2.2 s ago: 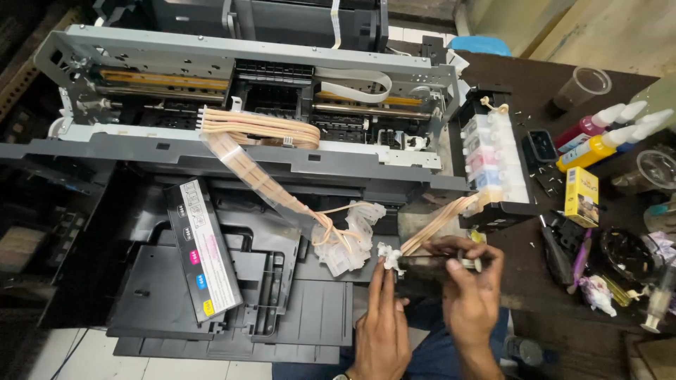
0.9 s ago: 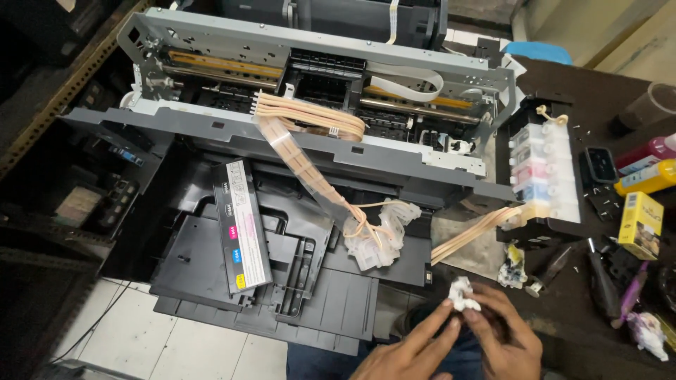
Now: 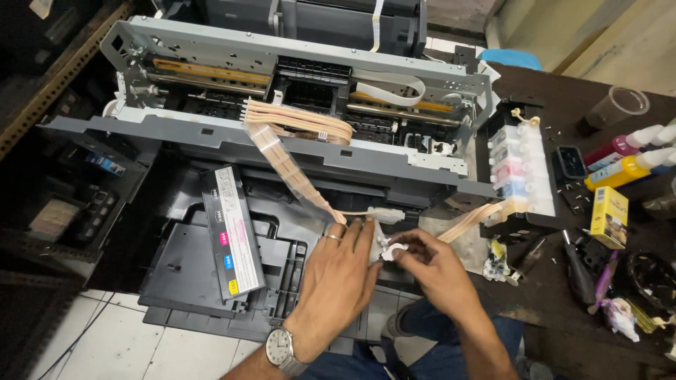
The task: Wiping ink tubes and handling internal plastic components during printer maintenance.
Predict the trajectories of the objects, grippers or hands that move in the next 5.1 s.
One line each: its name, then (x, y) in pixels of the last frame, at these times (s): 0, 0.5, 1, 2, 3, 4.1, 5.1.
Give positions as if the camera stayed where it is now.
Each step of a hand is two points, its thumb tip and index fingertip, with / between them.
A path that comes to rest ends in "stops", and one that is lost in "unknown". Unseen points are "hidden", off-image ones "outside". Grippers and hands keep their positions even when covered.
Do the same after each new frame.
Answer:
small white tissue wad: (392, 249) (415, 234) (405, 253) (403, 223) (383, 247) (400, 247) (393, 245)
left hand: (381, 259)/(370, 216) (380, 259)/(374, 220) (376, 257)/(380, 223) (371, 253)/(369, 217) (375, 253)/(372, 216) (371, 253)/(368, 214) (357, 240)/(363, 210)
right hand: (393, 254)/(388, 242) (419, 243)/(415, 230) (396, 259)/(398, 247) (411, 239)/(409, 222) (390, 253)/(385, 239) (393, 248)/(403, 235) (393, 250)/(391, 234)

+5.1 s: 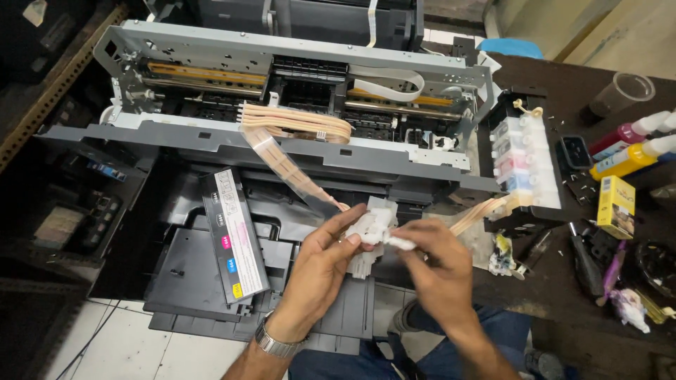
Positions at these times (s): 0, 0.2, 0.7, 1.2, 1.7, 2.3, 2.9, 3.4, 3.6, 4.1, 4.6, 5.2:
small white tissue wad: (397, 242) (408, 246) (394, 254) (393, 251) (371, 255) (398, 232) (380, 260) (390, 245) (376, 253) (374, 247) (397, 238) (398, 243)
bunch of translucent ink dampers on tubes: (372, 230) (371, 228) (378, 229) (369, 234) (364, 234) (361, 234) (365, 233) (360, 232) stops
left hand: (360, 238)/(365, 207) (356, 232)/(358, 202) (384, 246)/(367, 204) (356, 256)/(352, 224) (351, 251)/(349, 225) (341, 248)/(345, 222) (347, 249)/(352, 221) (337, 245)/(344, 220) (336, 241)/(345, 217) (334, 243)/(342, 219) (328, 236)/(339, 214) (346, 244)/(349, 213)
right hand: (397, 247)/(395, 231) (400, 256)/(399, 241) (376, 259)/(379, 244) (380, 258)/(388, 243) (385, 270)/(376, 247) (408, 242)/(404, 231) (378, 254)/(381, 247) (394, 251)/(388, 236) (383, 258)/(376, 246) (382, 251)/(377, 238) (371, 239)/(382, 209) (369, 245)/(373, 234)

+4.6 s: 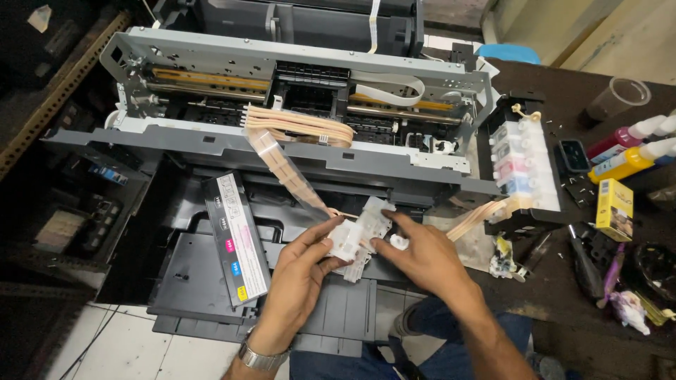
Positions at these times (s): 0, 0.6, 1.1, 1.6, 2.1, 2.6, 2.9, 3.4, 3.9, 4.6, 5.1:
small white tissue wad: (398, 242) (400, 247) (375, 275) (399, 235) (413, 242) (412, 261) (407, 265) (426, 262) (399, 253) (405, 251) (391, 249)
bunch of translucent ink dampers on tubes: (357, 237) (359, 238) (352, 241) (346, 248) (356, 244) (366, 251) stops
left hand: (330, 240)/(342, 219) (349, 248)/(351, 217) (367, 248)/(359, 222) (346, 235)/(348, 233) (361, 247)/(364, 223) (382, 266)/(370, 217) (376, 265)/(372, 215) (376, 266)/(367, 219) stops
right hand: (373, 243)/(384, 214) (371, 249)/(375, 238) (350, 278)/(351, 264) (374, 237)/(387, 210) (380, 246)/(395, 214) (383, 253)/(392, 246) (376, 256)/(383, 246) (426, 268)/(429, 244) (397, 266)/(395, 239) (412, 245)/(404, 236) (391, 251)/(389, 240)

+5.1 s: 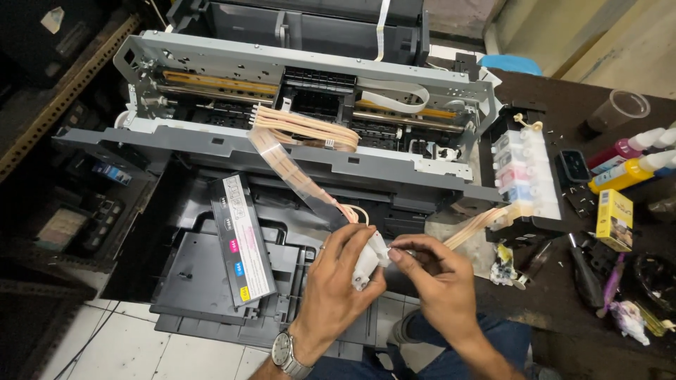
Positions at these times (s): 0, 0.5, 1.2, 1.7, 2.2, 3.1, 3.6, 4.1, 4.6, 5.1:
small white tissue wad: (393, 253) (402, 254) (417, 260) hidden hidden hidden (402, 285) (411, 279) (406, 266) (401, 253)
bunch of translucent ink dampers on tubes: (371, 259) (369, 258) (349, 244) (386, 241) (383, 240) (353, 297) (355, 285) (360, 276) (363, 278) (366, 277)
left hand: (382, 267)/(372, 227) (382, 269)/(371, 225) (366, 249)/(357, 219) (399, 261)/(360, 210) (354, 253)/(316, 220) (341, 267)/(309, 214) (343, 260)/(318, 217) (363, 270)/(365, 257) (367, 274)/(370, 261) (366, 274)/(371, 258)
right hand: (393, 255)/(391, 245) (394, 259)/(395, 246) (392, 253)/(385, 249) (370, 261)/(384, 230) (394, 245)/(398, 260) (365, 237)/(383, 227) (370, 279)/(365, 273) (416, 273)/(392, 257) (392, 266)/(382, 249) (403, 249)/(396, 235)

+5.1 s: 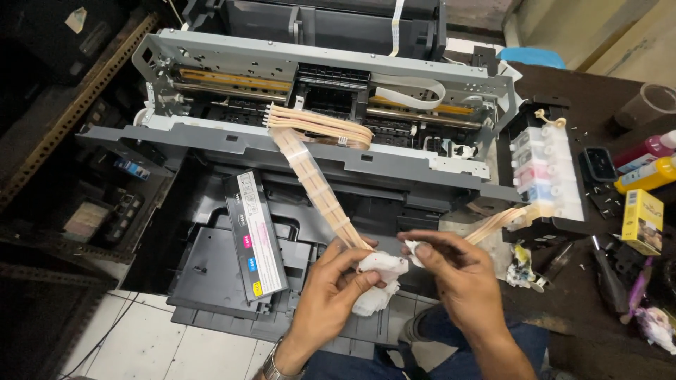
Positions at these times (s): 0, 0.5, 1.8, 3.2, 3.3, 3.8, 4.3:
small white tissue wad: (414, 252) (400, 260) (370, 252) (438, 282) (423, 287) hidden hidden
bunch of translucent ink dampers on tubes: (378, 277) (378, 275) (377, 282) (381, 255) (380, 254) (396, 263) (405, 264)
left hand: (378, 273)/(384, 257) (382, 272)/(389, 253) (382, 263)/(385, 248) (380, 246)/(380, 231) (379, 245)/(380, 231) (384, 257)/(386, 242) (409, 292)/(394, 240)
right hand: (417, 248)/(410, 234) (407, 266)/(403, 253) (378, 256)/(369, 239) (418, 283)/(414, 274) (387, 298)/(400, 269) (411, 269)/(410, 296) (408, 267)/(404, 288)

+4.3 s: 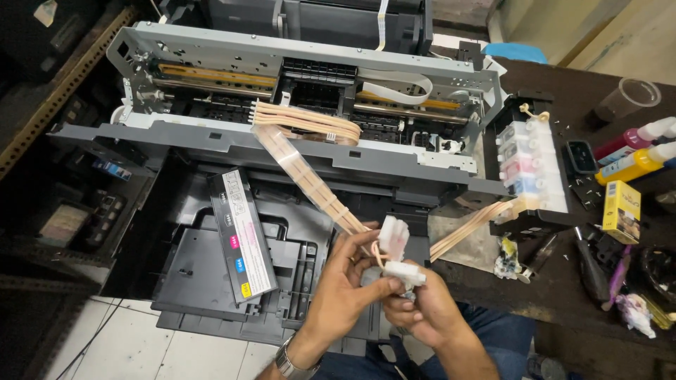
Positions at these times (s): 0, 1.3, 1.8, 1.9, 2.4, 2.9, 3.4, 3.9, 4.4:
small white tissue wad: hidden (420, 251) (403, 258) (400, 258) (402, 258) (394, 262) (395, 273) (383, 224) (391, 221)
bunch of translucent ink dampers on tubes: (395, 259) (382, 253) (382, 251) (380, 250) (376, 250) (375, 246) (360, 253) (328, 255) (323, 254)
left hand: (399, 286)/(384, 235) (375, 256)/(359, 218) (375, 255)/(373, 228) (374, 254)/(374, 228) (366, 250)/(365, 225) (362, 245)/(363, 222) (346, 255)/(346, 228) (300, 247)/(301, 223) (293, 244)/(293, 220)
right hand: (399, 262)/(395, 282) (421, 259)/(420, 248) (403, 269)/(408, 258) (403, 270)/(407, 260) (398, 264)/(403, 254) (398, 264)/(400, 254) (397, 268)/(395, 259) (388, 236)/(384, 224) (411, 232)/(400, 229)

